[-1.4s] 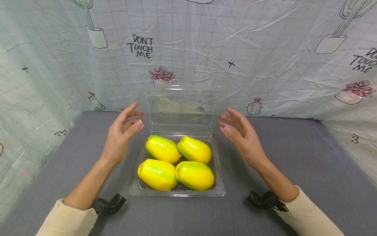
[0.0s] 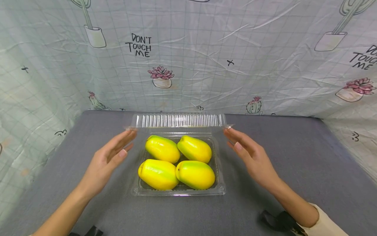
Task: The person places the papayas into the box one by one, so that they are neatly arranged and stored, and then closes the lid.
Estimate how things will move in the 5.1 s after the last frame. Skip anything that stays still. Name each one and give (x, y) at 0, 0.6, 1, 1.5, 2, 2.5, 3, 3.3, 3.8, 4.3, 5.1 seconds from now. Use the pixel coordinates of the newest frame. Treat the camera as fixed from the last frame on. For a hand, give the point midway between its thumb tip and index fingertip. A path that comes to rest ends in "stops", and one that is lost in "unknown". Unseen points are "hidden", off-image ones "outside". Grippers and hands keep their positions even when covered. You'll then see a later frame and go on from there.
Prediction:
left hand: (127, 140) (126, 154) (126, 160) (127, 165) (129, 167) (131, 168) (133, 169) (135, 169) (135, 167) (136, 165) (136, 164)
right hand: (230, 138) (231, 150) (230, 157) (227, 163) (224, 168) (222, 170) (219, 171) (218, 172) (217, 170) (217, 167) (215, 171)

